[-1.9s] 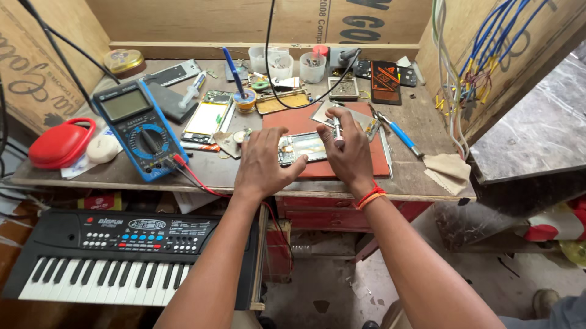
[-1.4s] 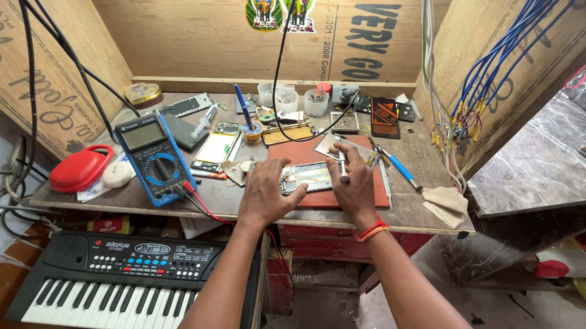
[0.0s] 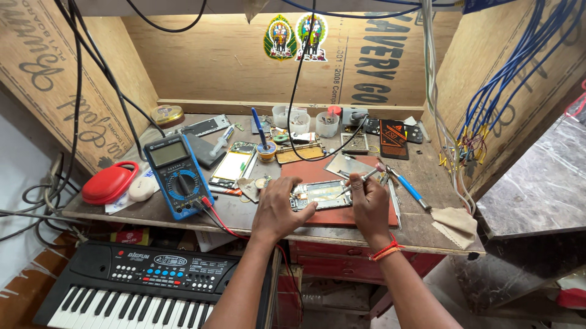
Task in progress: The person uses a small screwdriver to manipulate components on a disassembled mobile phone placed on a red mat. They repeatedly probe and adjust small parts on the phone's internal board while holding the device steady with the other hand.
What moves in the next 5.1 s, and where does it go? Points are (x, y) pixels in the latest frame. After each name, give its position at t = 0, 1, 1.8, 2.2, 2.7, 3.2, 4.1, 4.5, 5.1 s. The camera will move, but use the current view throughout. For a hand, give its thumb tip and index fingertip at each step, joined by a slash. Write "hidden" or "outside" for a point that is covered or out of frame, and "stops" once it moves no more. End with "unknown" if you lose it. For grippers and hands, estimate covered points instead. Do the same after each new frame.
small silver screwdriver with pink cap: (364, 178) (358, 181) (354, 183) (353, 183) (367, 178) (368, 178) (390, 177) (384, 176) (377, 177)
left hand: (314, 205)/(298, 183) (311, 202)/(297, 183) (309, 200)/(297, 187) (308, 201)/(298, 190) (296, 194)/(297, 187) stops
right hand: (352, 174)/(348, 188) (344, 177)/(341, 190) (342, 179)/(339, 191) (342, 179)/(338, 190) (353, 175)/(352, 181) (358, 173)/(355, 185) (378, 170)/(375, 181) (374, 171)/(372, 179) (366, 174)/(364, 181)

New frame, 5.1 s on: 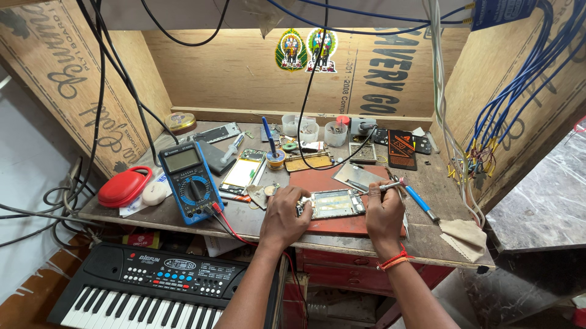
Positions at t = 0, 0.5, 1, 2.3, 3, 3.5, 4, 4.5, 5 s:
small silver screwdriver with pink cap: (385, 187) (378, 187) (375, 188) (371, 188) stops
right hand: (374, 183)/(372, 191) (366, 183)/(365, 192) (362, 185)/(360, 193) (357, 185)/(356, 192) (355, 190)/(355, 195) stops

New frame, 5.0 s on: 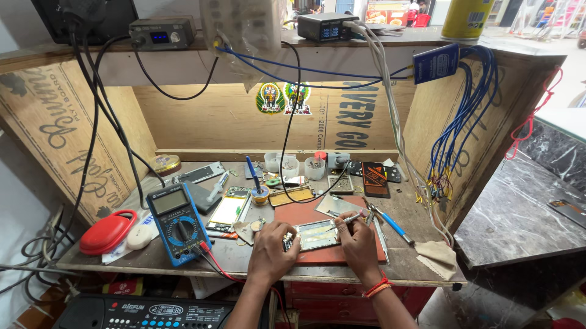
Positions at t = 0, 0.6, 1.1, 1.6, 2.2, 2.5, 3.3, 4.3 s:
small silver screwdriver with pink cap: (350, 219) (348, 220) (348, 220) (369, 217) (368, 217) (364, 217) (364, 216) (359, 214)
right hand: (337, 219)/(336, 226) (337, 219)/(336, 225) (336, 219)/(335, 226) (357, 213)/(353, 219) (358, 213)/(356, 217) (353, 214)/(352, 216) (352, 215)/(350, 217) (347, 216)/(357, 216)

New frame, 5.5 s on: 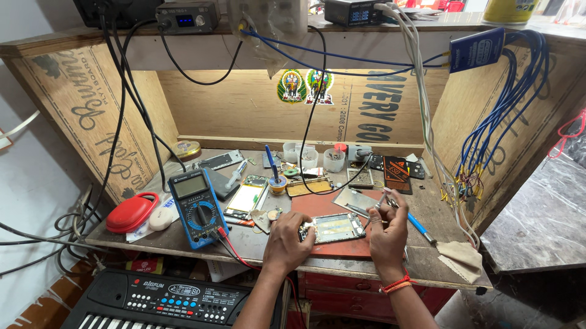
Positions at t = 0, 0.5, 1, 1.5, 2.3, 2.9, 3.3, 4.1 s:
small silver screwdriver with pink cap: (379, 206) (383, 207) (379, 208) (384, 212) (366, 211) (364, 212) (356, 215) (358, 214)
left hand: (311, 229)/(308, 224) (310, 229)/(308, 224) (310, 229)/(309, 223) (321, 240)/(312, 221) (317, 243)/(312, 220) stops
right hand: (372, 209)/(390, 190) (375, 213)/(395, 191) (373, 212)/(390, 195) (383, 211)/(402, 196) (363, 217)/(376, 195) (361, 218)/(371, 197) (349, 220)/(362, 196) (353, 218)/(367, 193)

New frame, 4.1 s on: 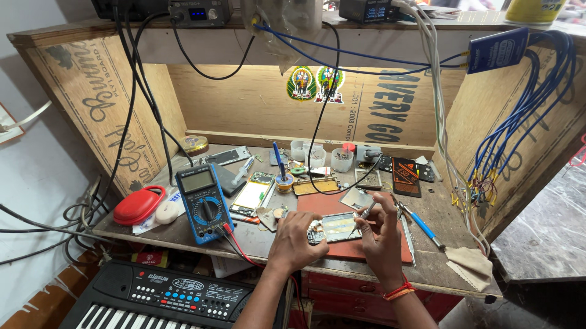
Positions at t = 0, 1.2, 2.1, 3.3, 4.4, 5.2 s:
small silver screwdriver with pink cap: (364, 215) (360, 219) (362, 219) (358, 211) (343, 215) (345, 214)
left hand: (322, 242)/(317, 220) (325, 242)/(320, 220) (329, 244)/(322, 221) (318, 250)/(305, 218) stops
right hand: (360, 219)/(375, 195) (357, 224)/(372, 197) (359, 225)/(374, 198) (353, 217)/(371, 192) (342, 218)/(355, 194) (340, 216)/(353, 192)

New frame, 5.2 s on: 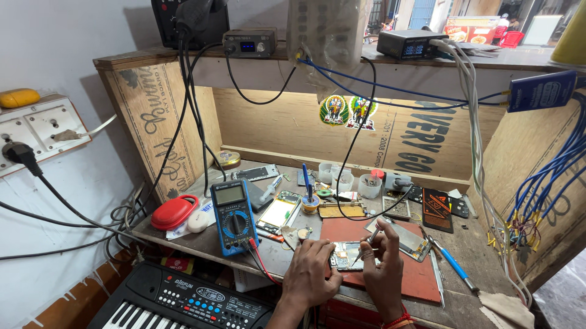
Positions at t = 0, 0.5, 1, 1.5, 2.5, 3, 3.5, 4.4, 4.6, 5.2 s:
left hand: (332, 271)/(328, 245) (332, 271)/(329, 246) (333, 272)/(328, 246) (332, 271)/(329, 246) (332, 271)/(328, 246) (332, 269)/(328, 244) (332, 270)/(328, 244) (347, 274)/(343, 259) stops
right hand: (364, 243)/(379, 220) (352, 248)/(369, 223) (357, 248)/(366, 221) (356, 247)/(365, 221) (355, 246)/(367, 219) (359, 246)/(367, 218) (355, 246)/(369, 218) (359, 244)/(371, 216) (357, 247)/(371, 219) (361, 245)/(374, 219)

